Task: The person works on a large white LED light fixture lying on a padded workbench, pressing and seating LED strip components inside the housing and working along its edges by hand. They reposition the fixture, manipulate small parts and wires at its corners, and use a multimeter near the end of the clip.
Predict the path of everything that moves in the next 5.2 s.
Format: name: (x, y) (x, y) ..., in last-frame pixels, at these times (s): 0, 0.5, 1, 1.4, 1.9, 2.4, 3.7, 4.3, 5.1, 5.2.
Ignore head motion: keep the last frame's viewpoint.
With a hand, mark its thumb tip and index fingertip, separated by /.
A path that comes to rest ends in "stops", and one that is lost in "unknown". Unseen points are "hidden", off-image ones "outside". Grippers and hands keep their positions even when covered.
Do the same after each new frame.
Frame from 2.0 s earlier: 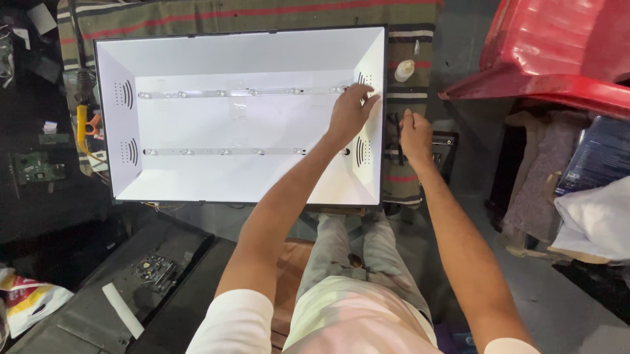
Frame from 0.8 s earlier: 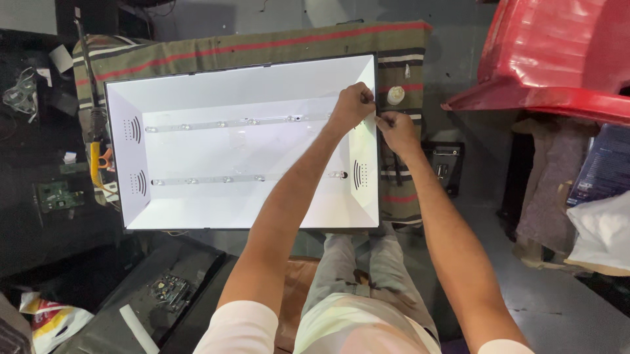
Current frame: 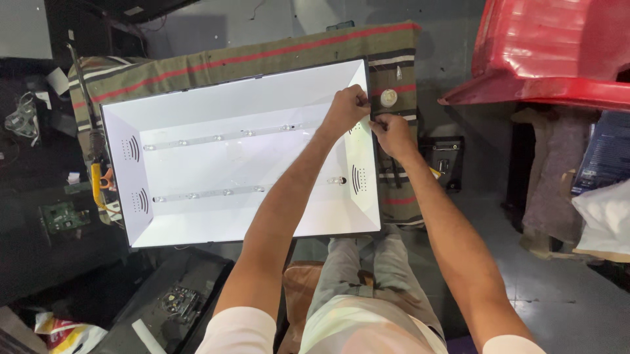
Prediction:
left hand: (372, 105)/(365, 101) (367, 106)/(363, 102) (361, 95)/(363, 91) (369, 102)/(365, 91) (367, 100)/(368, 93) (367, 105)/(368, 98) (344, 112)/(343, 121) (370, 107)/(366, 100) (361, 98)/(362, 95) (362, 99)/(362, 95)
right hand: (369, 123)/(372, 122) (369, 124)/(371, 122) (369, 120)/(373, 118) (370, 120)/(373, 120) (370, 117)/(373, 117) (370, 119)/(373, 119) (369, 124)/(371, 125) (394, 142)/(391, 150) (364, 127)/(369, 128) (364, 128)/(369, 127)

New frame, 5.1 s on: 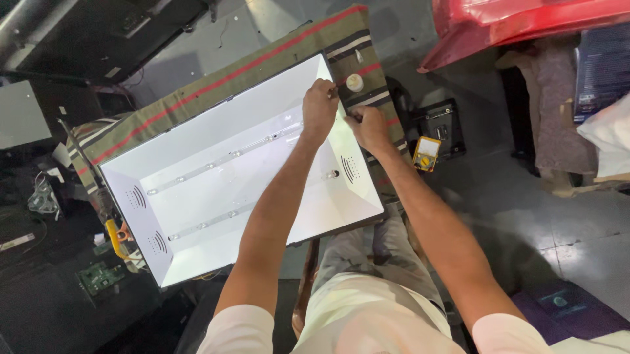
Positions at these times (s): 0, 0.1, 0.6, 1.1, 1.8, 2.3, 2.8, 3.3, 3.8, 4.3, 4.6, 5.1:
left hand: (334, 91)/(334, 88) (335, 92)/(334, 88) (328, 87)/(329, 83) (334, 92)/(332, 88) (330, 97)/(330, 88) (336, 90)/(331, 87) (335, 85)/(330, 80) (335, 85)/(328, 86) (331, 82)/(329, 88) (327, 73)/(329, 80) (327, 81)/(328, 81) (333, 91)/(332, 87)

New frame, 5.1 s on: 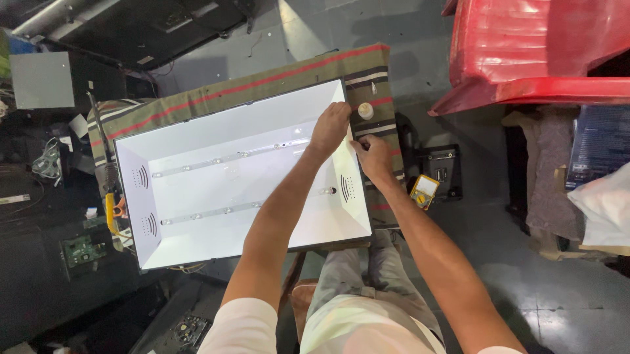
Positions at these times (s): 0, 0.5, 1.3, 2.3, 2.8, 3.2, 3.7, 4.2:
small dark wire piece: hidden hidden (349, 190) (382, 246) (392, 254) (402, 261) (451, 216) (442, 179)
left hand: (348, 116)/(348, 113) (348, 102)/(343, 100) (352, 176)/(354, 178) (385, 248)/(386, 248) (388, 253)/(391, 251) (399, 257)/(403, 259) (449, 217)/(454, 223) (435, 179)/(440, 179)
right hand: (351, 142)/(358, 144) (351, 141)/(359, 145) (374, 169)/(370, 167) (406, 240)/(405, 245) (400, 254)/(397, 252) (407, 256)/(405, 261) (457, 212)/(458, 214) (445, 169)/(446, 174)

